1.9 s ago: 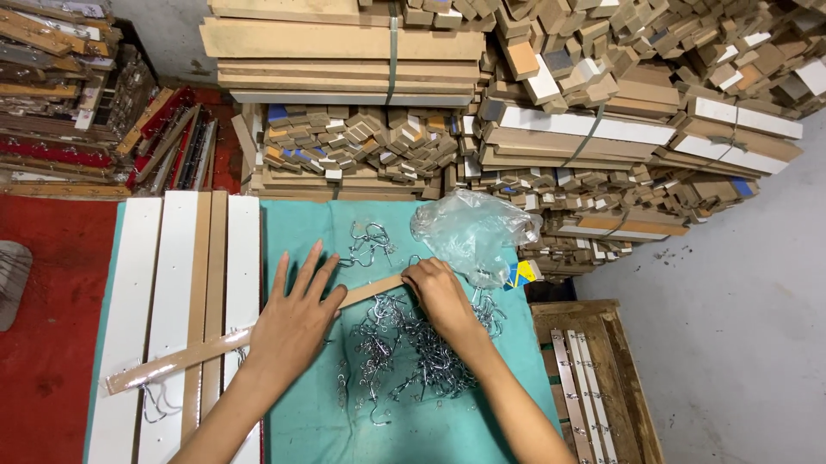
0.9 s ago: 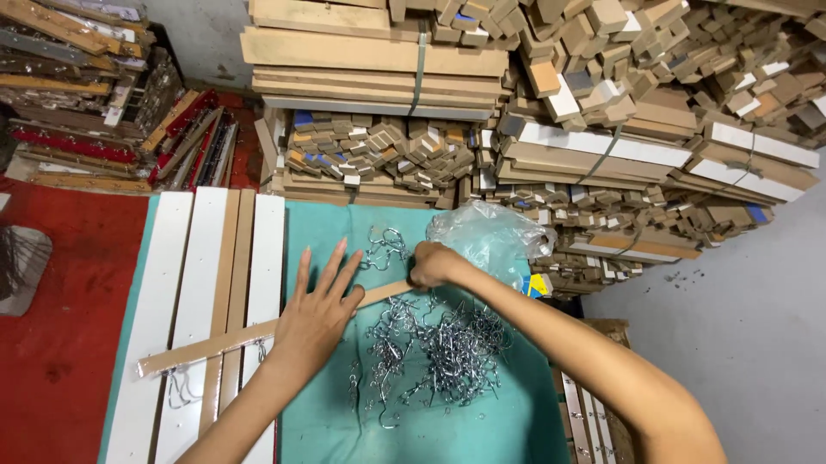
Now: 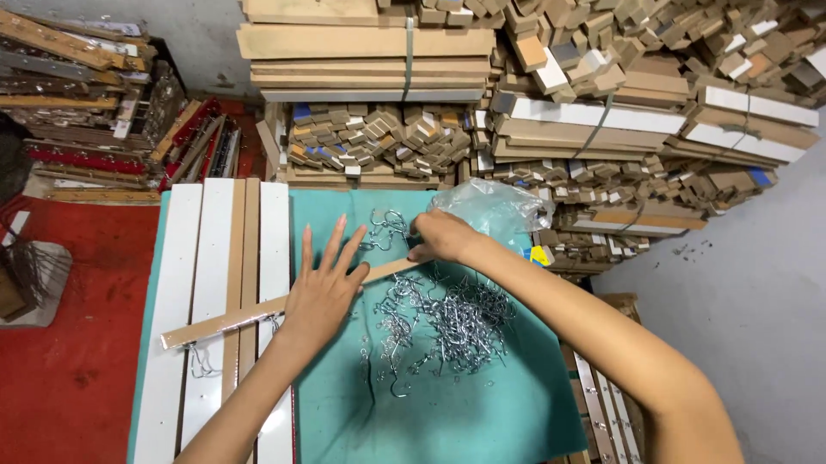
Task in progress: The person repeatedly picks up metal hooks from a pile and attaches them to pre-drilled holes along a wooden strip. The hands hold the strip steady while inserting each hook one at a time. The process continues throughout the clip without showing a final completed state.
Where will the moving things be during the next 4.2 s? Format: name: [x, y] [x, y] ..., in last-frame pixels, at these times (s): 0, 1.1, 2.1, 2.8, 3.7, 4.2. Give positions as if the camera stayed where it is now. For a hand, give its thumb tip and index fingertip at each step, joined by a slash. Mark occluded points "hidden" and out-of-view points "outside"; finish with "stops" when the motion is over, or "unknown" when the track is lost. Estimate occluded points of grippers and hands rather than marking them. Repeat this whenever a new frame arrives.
metal screw hook: [416, 232] [415, 256] [432, 248] hidden hidden [421, 253]
right hand: [410, 258]/[422, 249] [422, 266]/[424, 268] [420, 274]/[426, 278] [427, 260]/[426, 258] [429, 258]/[429, 257] [417, 264]/[420, 268]

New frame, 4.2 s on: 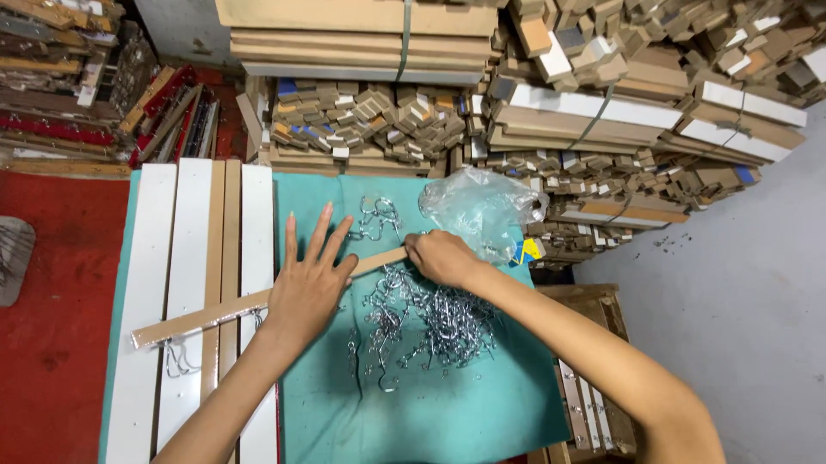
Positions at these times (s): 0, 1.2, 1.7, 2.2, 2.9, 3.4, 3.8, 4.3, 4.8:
metal screw hook: [412, 242] [408, 241] [410, 242] [412, 243] [412, 244] [415, 244] [417, 245] [429, 234] [418, 238]
right hand: [407, 254]/[410, 258] [408, 250]/[414, 256] [417, 253]/[420, 250] [410, 254]/[413, 256] [411, 254]/[417, 263] [424, 246]/[416, 245] [409, 258]/[411, 271] [425, 250]/[417, 250] [412, 255]/[418, 260]

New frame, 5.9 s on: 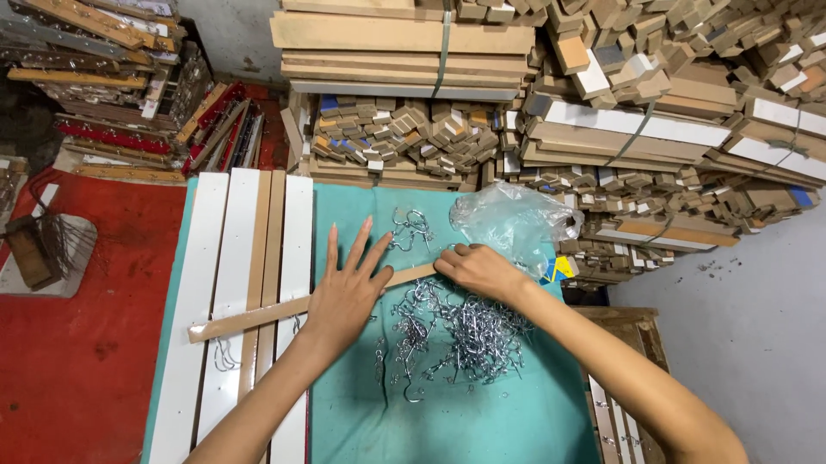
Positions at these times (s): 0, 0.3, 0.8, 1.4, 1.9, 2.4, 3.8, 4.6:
long wooden strip with hooks: [323, 299] [326, 300] [324, 296] [324, 297] [327, 296] [324, 296] [326, 294] [388, 275]
left hand: [382, 290]/[385, 274] [382, 291]/[383, 276] [384, 288]/[384, 273] [384, 288]/[382, 273] [383, 288]/[383, 273] [381, 291]/[381, 276] [380, 294]/[370, 280] [430, 274]/[417, 252]
right hand: [453, 267]/[449, 267] [453, 266]/[450, 267] [449, 267]/[448, 266] [449, 269]/[448, 268] [450, 268]/[449, 267] [452, 266]/[447, 266] [420, 319]/[425, 320] [435, 313]/[438, 314]

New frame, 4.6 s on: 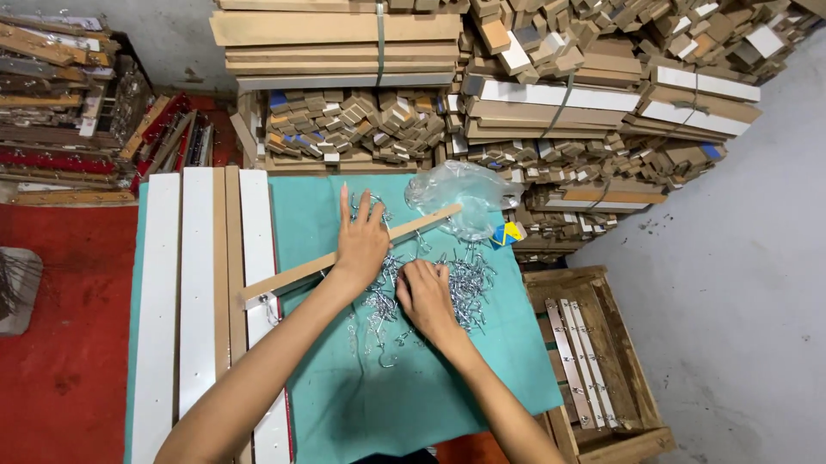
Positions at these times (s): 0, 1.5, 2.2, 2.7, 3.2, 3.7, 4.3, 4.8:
left hand: [391, 247]/[377, 228] [293, 280]/[285, 271] stops
right hand: [400, 282]/[403, 282] [309, 270]/[311, 270] [304, 268]/[301, 269] [300, 266]/[304, 272] [295, 271]/[298, 272] [295, 268]/[299, 268] [302, 267]/[313, 274] [299, 271]/[321, 274]

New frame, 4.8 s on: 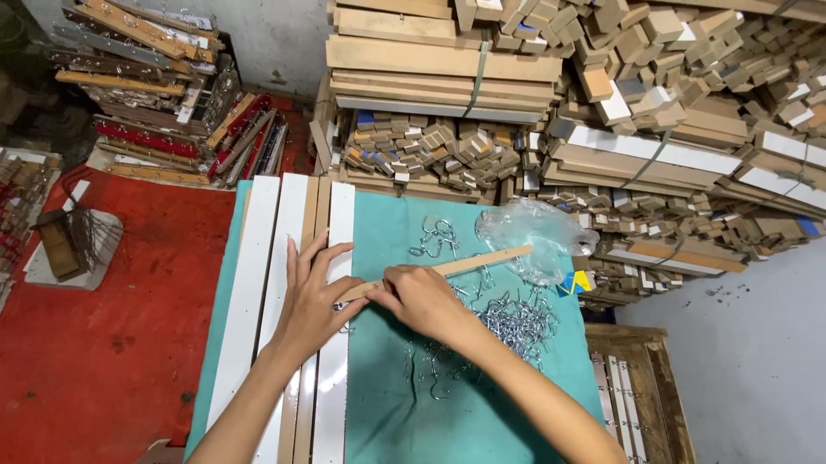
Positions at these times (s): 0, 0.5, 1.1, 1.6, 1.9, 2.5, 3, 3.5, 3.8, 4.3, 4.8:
right hand: [373, 290]/[393, 296] [376, 286]/[382, 289] [376, 285]/[385, 288] [374, 290]/[379, 278] [379, 286]/[381, 288] [375, 286]/[382, 289] [380, 288]/[379, 280] [378, 284]/[385, 289] [373, 286]/[380, 287] stops

